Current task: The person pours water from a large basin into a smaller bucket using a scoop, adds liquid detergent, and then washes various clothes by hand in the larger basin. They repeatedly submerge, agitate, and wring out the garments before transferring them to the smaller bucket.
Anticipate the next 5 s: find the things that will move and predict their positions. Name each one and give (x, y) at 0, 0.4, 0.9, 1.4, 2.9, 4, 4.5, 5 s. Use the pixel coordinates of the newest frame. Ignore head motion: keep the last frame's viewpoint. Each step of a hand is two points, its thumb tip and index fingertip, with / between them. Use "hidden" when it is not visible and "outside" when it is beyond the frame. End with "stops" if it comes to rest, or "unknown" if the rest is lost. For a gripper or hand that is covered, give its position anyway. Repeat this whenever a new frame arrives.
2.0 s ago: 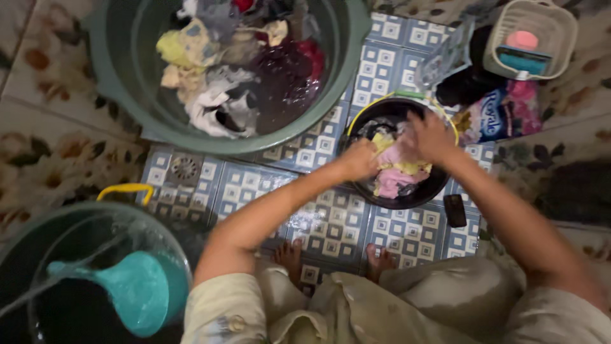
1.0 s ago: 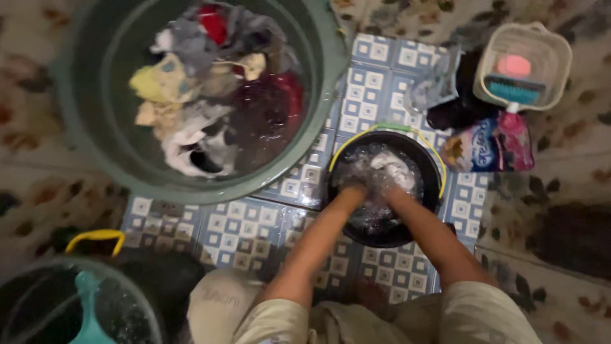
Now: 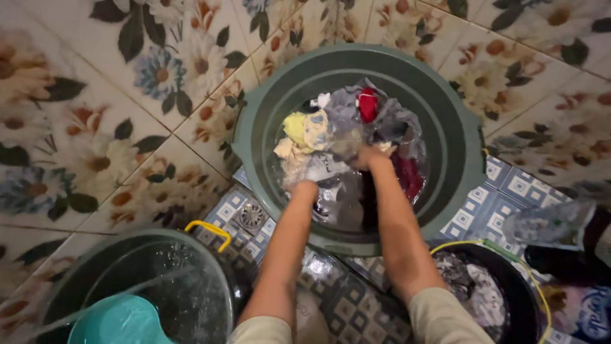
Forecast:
cream cloth with blue print: (316, 129) (320, 110) (334, 168) (354, 166) (379, 197) (419, 285) outside outside
beige patterned garment: (382, 149) (398, 122) (408, 148) stops
left hand: (332, 184)/(320, 173) (328, 130)/(327, 128) (351, 140)/(351, 135) (341, 129)/(342, 124) (374, 149)/(384, 147) (405, 229)/(401, 209) (342, 179)/(338, 173) (340, 176)/(338, 169)
right hand: (354, 162)/(356, 147) (423, 112)/(423, 109) (351, 154)/(349, 135) (387, 142)/(386, 132) (398, 200)/(414, 168) (435, 242)/(439, 228) (403, 183)/(399, 173) (367, 162)/(368, 144)

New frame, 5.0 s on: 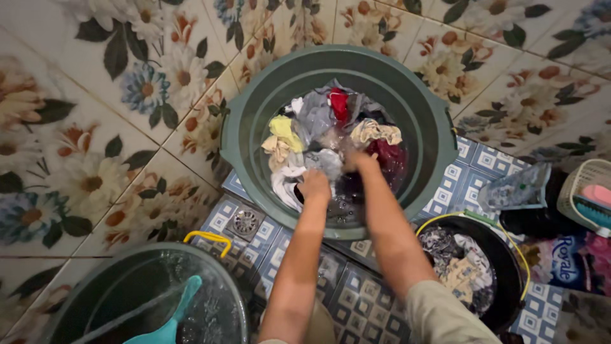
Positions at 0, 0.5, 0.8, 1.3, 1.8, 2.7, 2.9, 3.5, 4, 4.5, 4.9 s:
brown and white striped garment: (339, 141) (378, 96) (363, 168) (349, 173) (335, 232) (312, 328) (309, 307) (341, 288) (334, 288) (416, 292) (457, 280)
left hand: (324, 181)/(321, 175) (360, 167)/(341, 140) (332, 189)/(328, 177) (361, 194)/(334, 153) unknown
right hand: (347, 164)/(346, 147) (405, 74)/(405, 72) (378, 125)/(373, 119) (352, 166)/(352, 164) unknown

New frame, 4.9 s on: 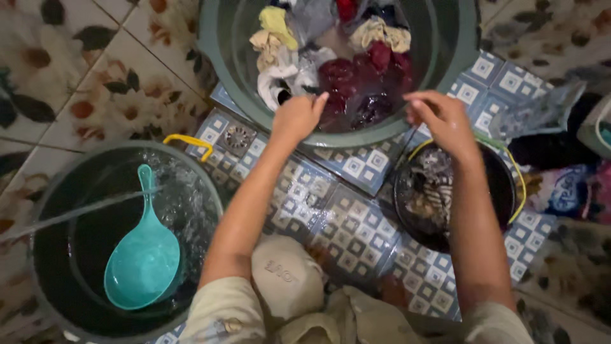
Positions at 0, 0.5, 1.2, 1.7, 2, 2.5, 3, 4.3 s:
beige patterned garment: (380, 35) (370, 39) (350, 51) outside (343, 70) (347, 83) (351, 94) (432, 172)
small peach cloth: (266, 46) (266, 46) (266, 46) (266, 46) (266, 46) (266, 46) (266, 46) (263, 28)
left hand: (324, 96)/(313, 106) (313, 94)/(304, 102) (324, 100)/(307, 93) (367, 55)/(363, 38) (338, 47)/(359, 60) (367, 90)/(363, 86) (345, 61)/(344, 57) (276, 27)/(266, 14)
right hand: (414, 105)/(407, 102) (348, 72)/(344, 67) (366, 46)/(359, 45) outside (349, 98)/(337, 89) (370, 87)/(362, 71) (336, 108)/(339, 112) (366, 103)/(374, 90)

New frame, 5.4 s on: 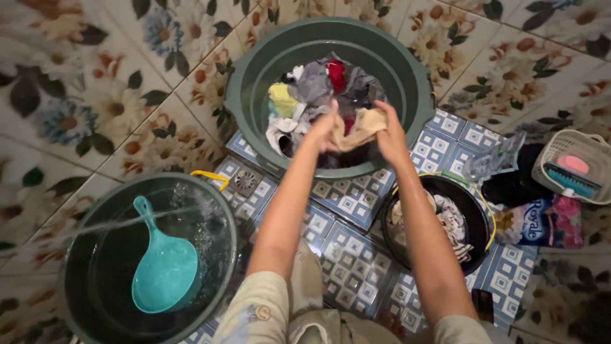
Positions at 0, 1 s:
left hand: (335, 97)/(346, 114) (364, 121)/(357, 127)
right hand: (379, 127)/(374, 106) (368, 118)/(357, 134)

